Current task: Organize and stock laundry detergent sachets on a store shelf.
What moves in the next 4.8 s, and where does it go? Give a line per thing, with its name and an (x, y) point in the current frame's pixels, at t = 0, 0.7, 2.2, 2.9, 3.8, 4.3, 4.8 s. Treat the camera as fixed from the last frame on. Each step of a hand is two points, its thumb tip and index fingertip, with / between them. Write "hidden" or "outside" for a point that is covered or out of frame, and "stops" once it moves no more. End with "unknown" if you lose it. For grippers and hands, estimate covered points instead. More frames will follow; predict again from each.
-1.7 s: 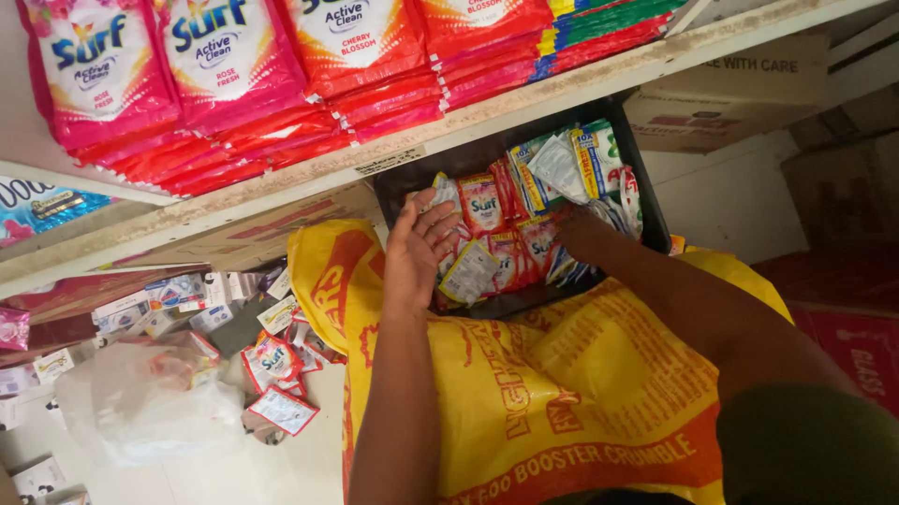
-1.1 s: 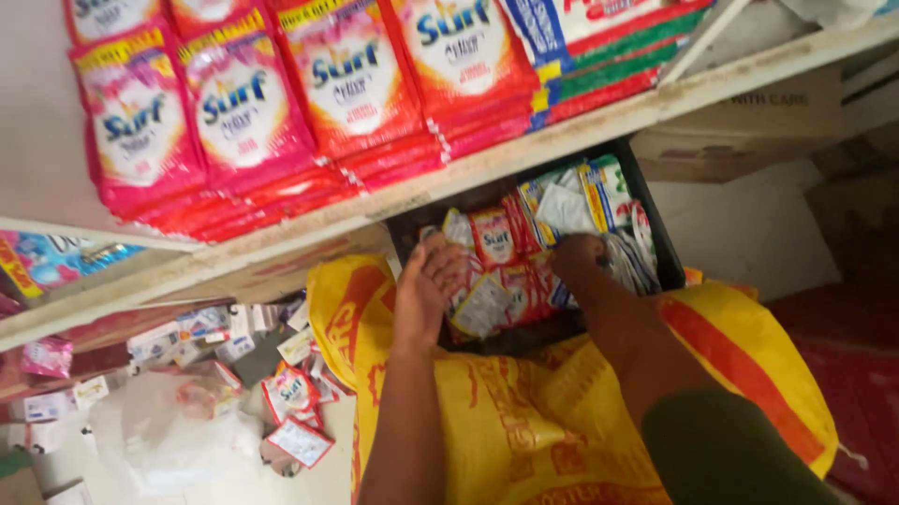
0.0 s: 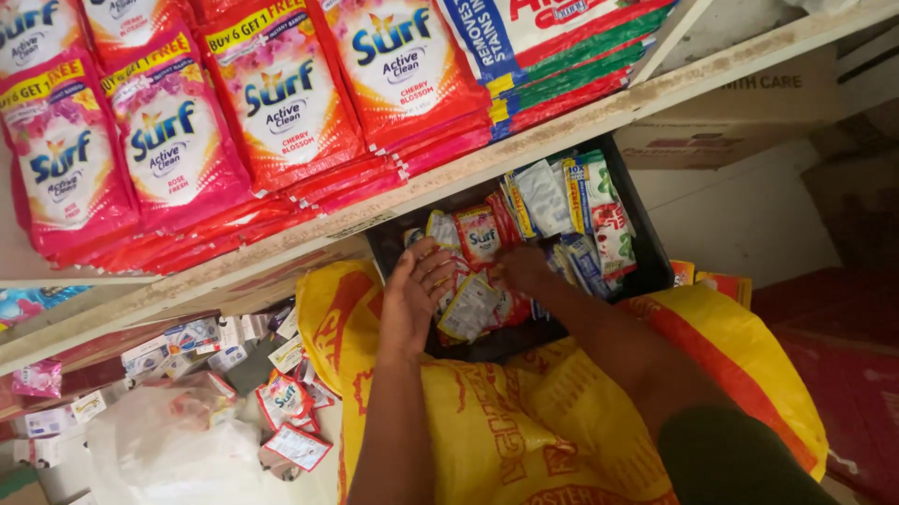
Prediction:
pink Surf detergent sachet: hidden hidden hidden hidden (498, 235) (477, 297) (538, 399)
left hand: (406, 256)/(431, 243) (414, 243)/(439, 230) (417, 247)/(441, 235) (418, 243)/(442, 229) (428, 237)/(442, 229) (433, 274)/(480, 275) (517, 422)/(516, 379)
right hand: (503, 279)/(502, 278) (495, 245)/(495, 244) (527, 227)/(527, 222) (514, 238)/(513, 242) (504, 246)/(510, 239) (534, 319)/(514, 302) (630, 362)/(584, 353)

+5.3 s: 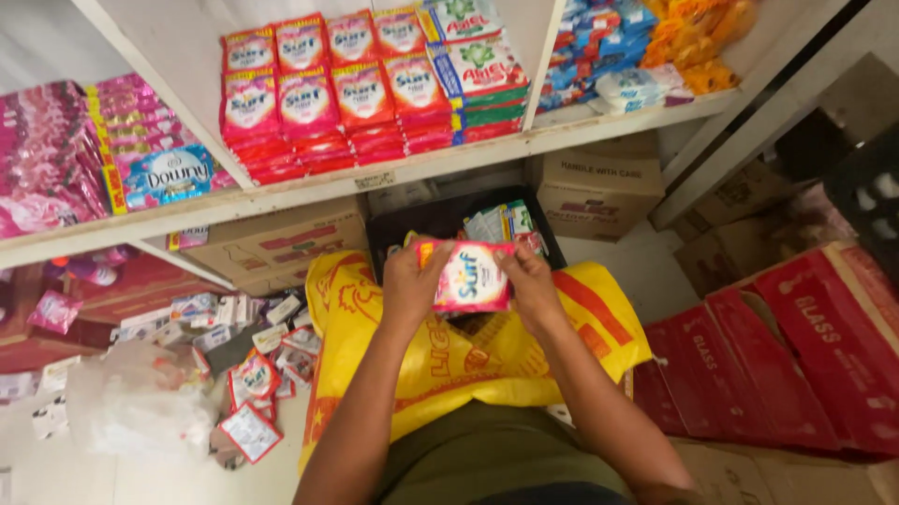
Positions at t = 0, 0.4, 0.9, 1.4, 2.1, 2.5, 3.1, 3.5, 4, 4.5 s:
pink Surf detergent sachet: (468, 276) (469, 250) (458, 266) (470, 257) (456, 252) (460, 256) (476, 259) (483, 277) (474, 275) (472, 275)
left hand: (450, 245)/(444, 252) (420, 236)/(432, 224) (448, 252)/(456, 247) (451, 265)/(453, 255) (449, 255)/(447, 243) (443, 242)/(450, 241) (449, 247)/(454, 242) (406, 231)/(466, 257) (482, 270)/(485, 263) (475, 251)/(475, 248)
right hand: (499, 256)/(491, 255) (514, 249)/(507, 245) (495, 268)/(487, 259) (507, 243)/(509, 238) (505, 242)/(490, 239) (502, 236)/(501, 231) (526, 212)/(525, 213) (518, 211)/(517, 207) (528, 239)/(511, 241) (492, 251)/(494, 247)

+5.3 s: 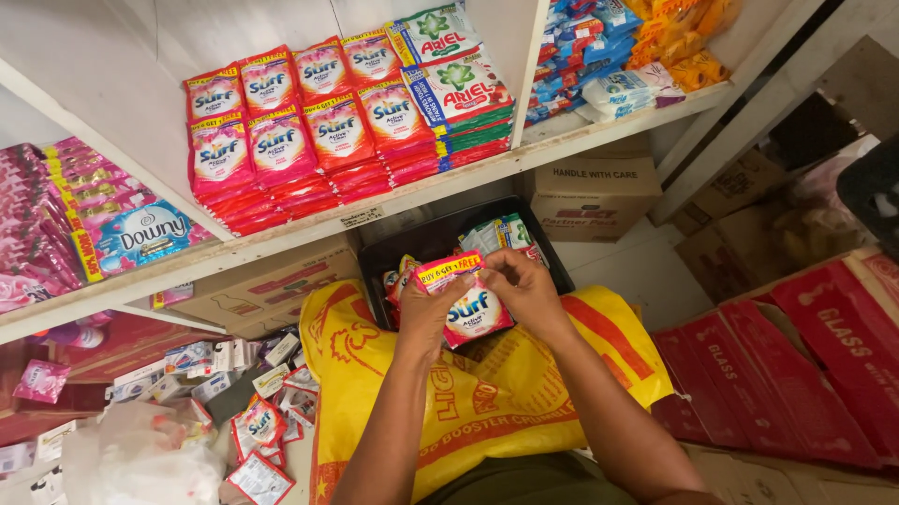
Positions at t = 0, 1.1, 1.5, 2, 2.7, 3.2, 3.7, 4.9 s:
pink Surf detergent sachet: (465, 297) (439, 280) (441, 277) (458, 283) (484, 251) (468, 261) (460, 262) (390, 64)
left hand: (469, 278)/(465, 268) (419, 253)/(420, 249) (415, 253)/(417, 246) (449, 254)/(449, 249) (471, 278)/(469, 269) (459, 242)/(453, 232) (431, 246)/(440, 244) (360, 102)/(362, 101)
right hand: (483, 276)/(481, 274) (489, 287)/(487, 288) (497, 277)/(492, 282) (494, 266)/(486, 251) (505, 242)/(503, 226) (489, 267)/(483, 257) (502, 249)/(486, 242) (408, 24)/(405, 8)

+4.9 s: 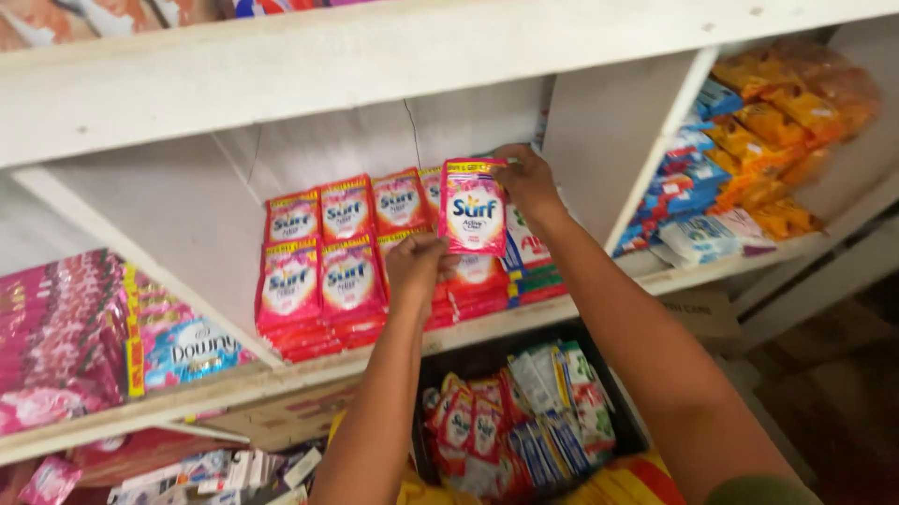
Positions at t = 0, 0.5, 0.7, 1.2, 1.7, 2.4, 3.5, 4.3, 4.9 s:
pink Surf detergent sachet: (473, 208) (456, 197) (458, 198) (453, 195) (450, 190) (432, 204) stops
left hand: (442, 241)/(443, 239) (437, 219)/(440, 226) (438, 218)/(441, 227) (435, 218)/(441, 231) (425, 224)/(428, 215) (464, 221)/(450, 190) (477, 188)/(447, 169) (480, 230)/(471, 209) (419, 428)/(427, 420)
right hand: (495, 173)/(494, 160) (467, 161)/(473, 148) (468, 152)/(476, 141) (434, 210)/(426, 187) (437, 207)/(429, 184) (474, 205)/(460, 184) (519, 244)/(511, 205) (528, 332)/(517, 309) (504, 481)/(496, 473)

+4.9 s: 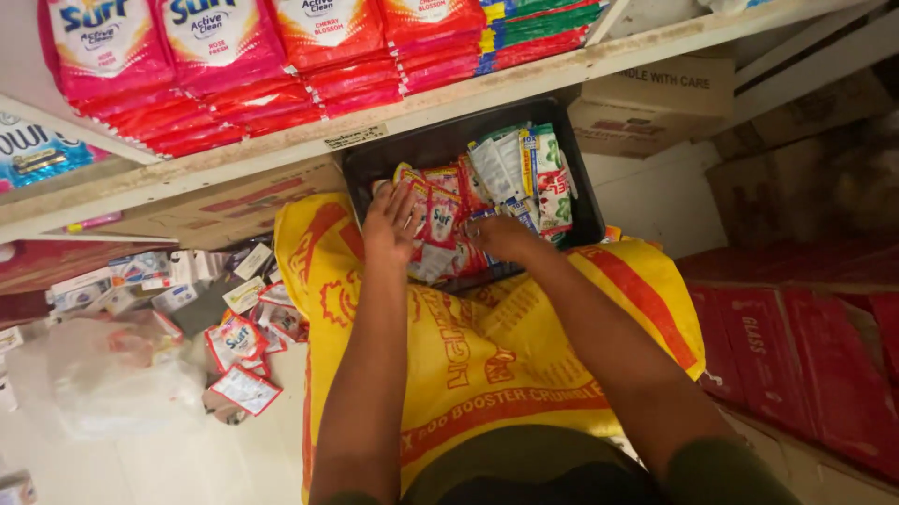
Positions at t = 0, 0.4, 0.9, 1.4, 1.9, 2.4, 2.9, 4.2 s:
pink Surf detergent sachet: (442, 220) (442, 220) (442, 220) (437, 199) (485, 222) (502, 266) (505, 296) (517, 290)
left hand: (381, 191)/(390, 184) (374, 207)/(378, 199) (392, 190)/(395, 187) (403, 202)/(406, 202) (469, 217)/(475, 210) (491, 241)/(499, 229) (502, 255)/(506, 244) (506, 265)/(513, 243)
right hand: (473, 240)/(464, 233) (452, 260)/(448, 249) (439, 245)/(430, 236) (454, 221)/(451, 217) (453, 296)/(440, 283) (550, 222)/(551, 209) (536, 258)/(532, 251) (543, 243)/(537, 241)

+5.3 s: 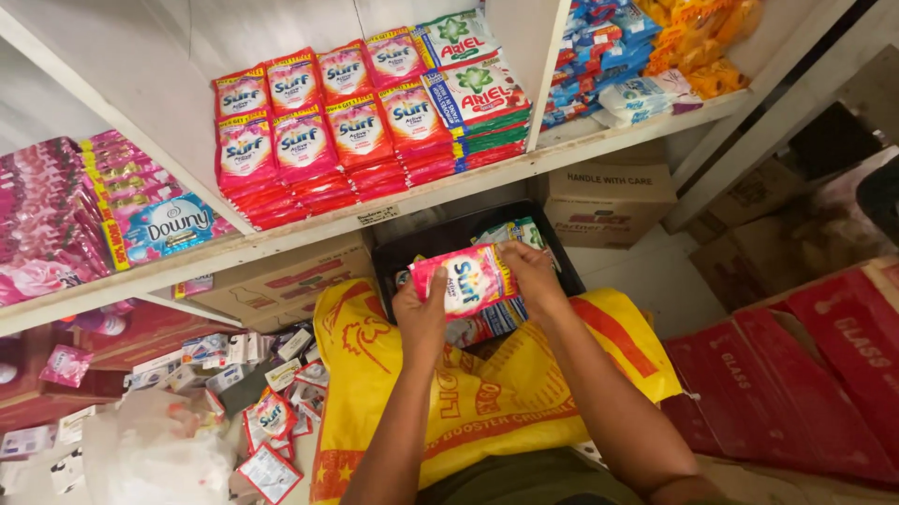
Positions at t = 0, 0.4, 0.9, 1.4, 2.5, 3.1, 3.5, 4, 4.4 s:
pink Surf detergent sachet: (465, 281) (462, 285) (469, 295) (469, 289) (471, 279) (472, 280) (468, 278) (463, 241) (432, 124)
left hand: (441, 274)/(446, 273) (437, 273)/(436, 271) (445, 277)/(440, 277) (456, 282)/(437, 268) (448, 274)/(461, 266) (451, 266)/(459, 262) (445, 265)/(453, 257) (437, 238)/(446, 228) (399, 121)/(400, 108)
right hand: (501, 249)/(492, 253) (506, 251)/(498, 244) (503, 257)/(502, 260) (504, 259)/(505, 260) (498, 255)/(490, 260) (496, 255)/(489, 258) (496, 260)/(487, 258) (487, 229)/(482, 222) (459, 103)/(451, 98)

